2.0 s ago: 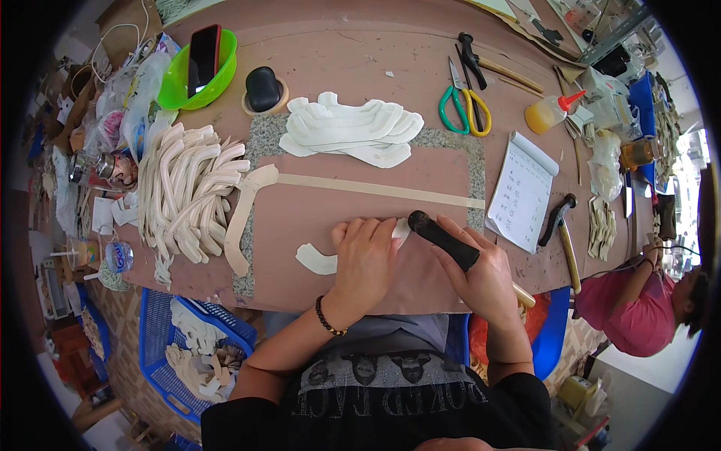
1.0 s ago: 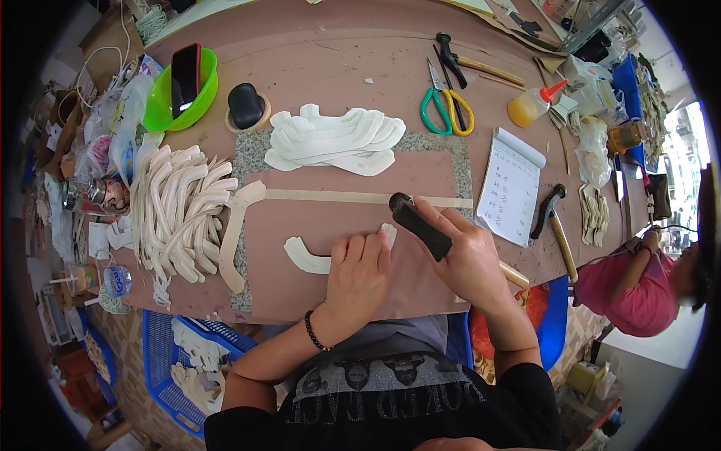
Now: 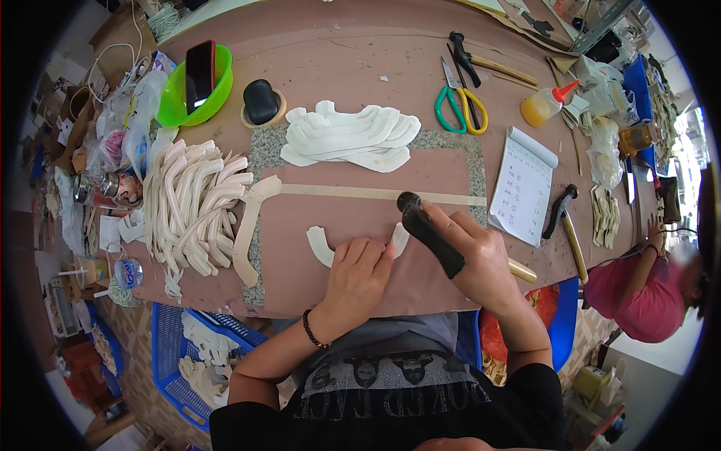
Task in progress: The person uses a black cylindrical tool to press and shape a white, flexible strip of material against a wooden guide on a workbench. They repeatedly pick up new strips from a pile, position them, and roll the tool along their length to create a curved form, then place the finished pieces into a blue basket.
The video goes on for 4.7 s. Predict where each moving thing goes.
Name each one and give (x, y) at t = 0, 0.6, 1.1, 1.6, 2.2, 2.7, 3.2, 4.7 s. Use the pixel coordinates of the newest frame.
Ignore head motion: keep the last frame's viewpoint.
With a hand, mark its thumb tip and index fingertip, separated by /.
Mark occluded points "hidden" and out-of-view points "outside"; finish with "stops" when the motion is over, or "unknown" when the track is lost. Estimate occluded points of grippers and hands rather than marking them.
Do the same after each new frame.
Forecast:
black-headed hammer with wooden handle: (433, 236) (421, 257) (454, 222) (433, 242) (423, 246) (396, 286) (410, 258) (396, 290)
curved white strip: (331, 258) (385, 255) (408, 234) (398, 244) (379, 260) (384, 249) (380, 259) (385, 240)
left hand: (383, 263)/(390, 248) (369, 271)/(376, 258) (401, 254)/(404, 238) (385, 270)/(390, 245) (365, 291)/(369, 268) (359, 292)/(361, 276) (374, 285)/(372, 273) (363, 295)/(368, 283)
right hand: (432, 248)/(421, 206) (423, 265)/(413, 225) (446, 240)/(445, 200) (444, 249)/(432, 207) (421, 262)/(415, 225) (406, 288)/(389, 251) (415, 269)/(404, 231) (413, 291)/(392, 254)

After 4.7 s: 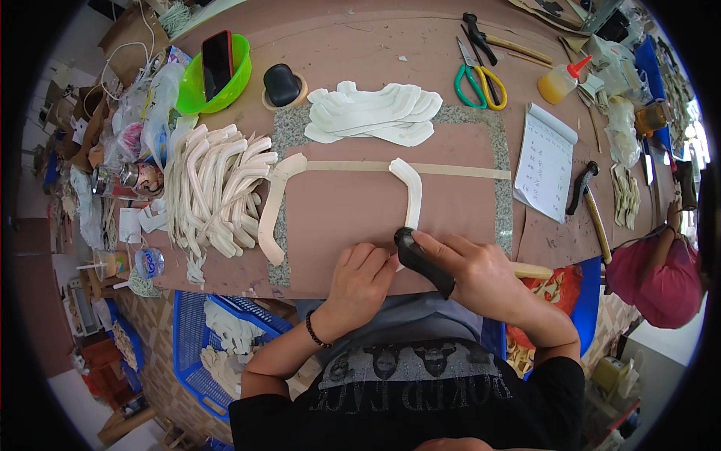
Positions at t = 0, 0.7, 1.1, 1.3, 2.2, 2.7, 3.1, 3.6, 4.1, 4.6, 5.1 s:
black-headed hammer with wooden handle: (426, 264) (432, 260) (414, 273) (416, 269) (427, 240) (459, 236) (470, 229) (460, 219) (454, 215) (450, 216) (441, 214)
curved white strip: (412, 215) (416, 209) (414, 220) (415, 221) (395, 236) (377, 266) (379, 261) (376, 269) (382, 264) (383, 267) (394, 267)
left hand: (391, 272)/(396, 259) (369, 280)/(383, 263) (370, 276)/(375, 261) (376, 285)/(377, 272) (376, 227)/(374, 197) (411, 224)/(421, 209) (415, 223)/(422, 216) (409, 233)/(419, 221) (402, 234)/(417, 219) (401, 233)/(406, 222) (397, 236)/(401, 225)
right hand: (442, 266)/(421, 226) (436, 270)/(420, 233) (423, 279)/(403, 243) (428, 278)/(401, 244) (434, 251)/(424, 213) (455, 251)/(452, 214) (463, 248)/(464, 220) (469, 232)/(458, 195) (463, 231)/(454, 195) (453, 230)/(441, 193) (443, 225)/(433, 191)

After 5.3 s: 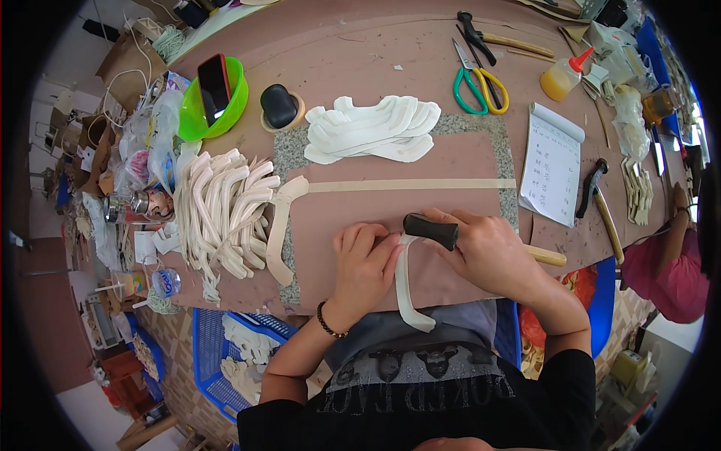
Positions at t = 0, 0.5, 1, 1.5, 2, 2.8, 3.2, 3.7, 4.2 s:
black-headed hammer with wooden handle: (433, 231) (431, 231) (428, 235) (435, 230) (439, 237) (432, 237) (450, 237) (452, 237) (434, 244)
curved white strip: (402, 278) (402, 277) (407, 280) (407, 278) (378, 309) (405, 250) (423, 246) (415, 246) (401, 252)
left hand: (396, 250)/(396, 237) (393, 254)/(398, 240) (401, 255)/(400, 244) (400, 256)/(402, 243) (400, 255)/(402, 244) (401, 259)/(405, 250) (403, 257)/(412, 246) (396, 273)/(408, 248) (384, 285)/(390, 257)
right hand: (437, 245)/(428, 212) (437, 241)/(425, 209) (435, 243)/(422, 212) (445, 241)/(429, 208) (445, 249)/(432, 216) (441, 247)/(428, 214) (458, 248)/(444, 214) (456, 248)/(439, 212) (444, 255)/(422, 224)

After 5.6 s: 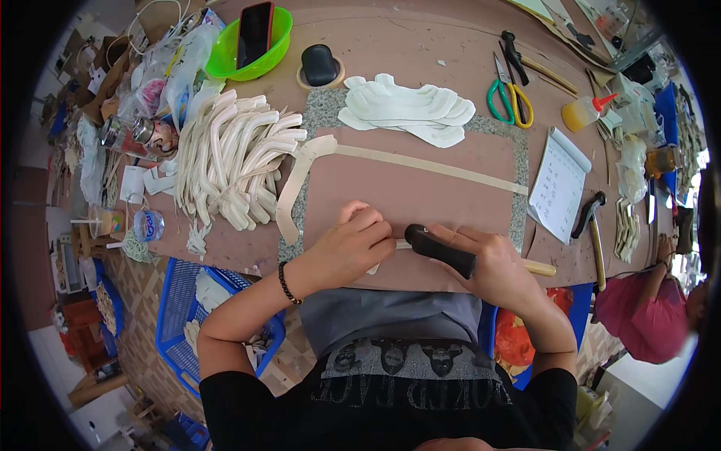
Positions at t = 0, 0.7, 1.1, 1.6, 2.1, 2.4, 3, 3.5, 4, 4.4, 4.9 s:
black-headed hammer with wooden handle: (442, 251) (422, 242) (413, 241) (408, 244) (406, 243) (408, 248) (429, 237) (418, 230) (413, 240) (413, 236) (400, 248)
curved white strip: (401, 245) (389, 244) (384, 251) (382, 255) (382, 257) (382, 255) (389, 241) (390, 244) (385, 248) (387, 247) (386, 260)
left hand: (376, 255)/(387, 247) (376, 261)/(382, 246) (374, 263)/(376, 248) (372, 262)/(372, 249) (376, 264)/(373, 247) (381, 267)/(378, 258) (380, 247)/(381, 238) (376, 264)/(386, 242) (377, 268)/(382, 247) (391, 282)/(385, 260) (394, 285)/(387, 262)
right hand: (444, 261)/(437, 227) (419, 257)/(415, 225) (418, 253)/(404, 223) (419, 253)/(398, 224) (417, 255)/(396, 226) (415, 258)/(397, 228) (430, 253)/(425, 222) (426, 242)/(412, 212) (424, 248)/(402, 215) (426, 248)/(400, 217) (408, 258)/(391, 227)

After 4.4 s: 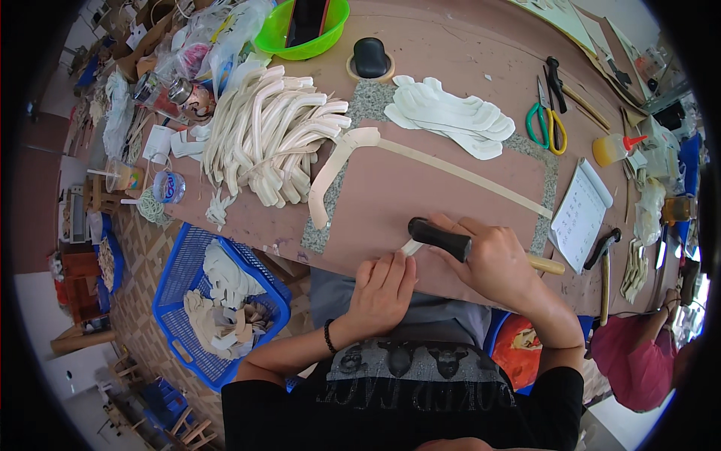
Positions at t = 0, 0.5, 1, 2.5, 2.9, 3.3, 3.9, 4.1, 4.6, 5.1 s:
black-headed hammer with wooden handle: (442, 239) (428, 249) (466, 240) (510, 209) (521, 247) (506, 254) (509, 250) (509, 247) (509, 241) (511, 233)
curved white strip: hidden hidden hidden (421, 233) (398, 222) (403, 217) (407, 224) (412, 221) (407, 214) (408, 221)
left hand: (408, 282)/(408, 259) (411, 285)/(409, 261) (432, 262)/(426, 255) (416, 256)/(419, 239) (453, 252)/(451, 246) (455, 245)/(462, 230) (448, 257)/(459, 236) (445, 260)/(460, 238) (447, 246)/(455, 238) (456, 243)/(463, 227)
right hand: (452, 254)/(433, 219) (433, 260)/(422, 227) (464, 248)/(466, 220) (498, 225)/(501, 210) (509, 259)/(515, 228) (497, 267)/(502, 235) (499, 264)/(504, 228) (498, 260)/(505, 220) (505, 261)/(510, 213) (502, 243)/(511, 201)

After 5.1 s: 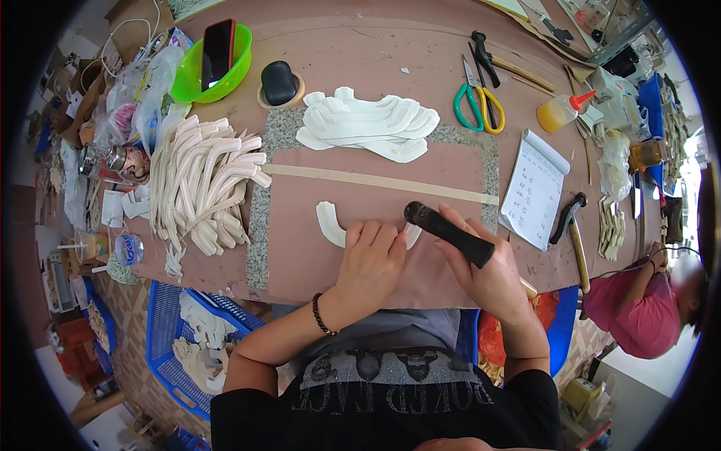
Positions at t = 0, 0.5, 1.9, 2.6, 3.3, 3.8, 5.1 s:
black-headed hammer with wooden handle: (451, 233) (447, 243) (454, 216) (426, 261) (404, 276) (421, 266) (392, 279)
curved white strip: (344, 241) (336, 246) (403, 237) (388, 251) (390, 240) (391, 248) (401, 237)
left hand: (398, 252)/(402, 235) (384, 262)/(395, 245) (389, 269)/(394, 241) (373, 284)/(377, 261) (356, 283)/(360, 270) (365, 284)/(372, 268) (342, 285)/(345, 273)
right hand: (443, 245)/(443, 200) (454, 260)/(439, 209) (450, 246)/(442, 203) (439, 275)/(414, 232) (417, 281)/(399, 242) (432, 278)/(411, 235) (412, 290)/(380, 252)

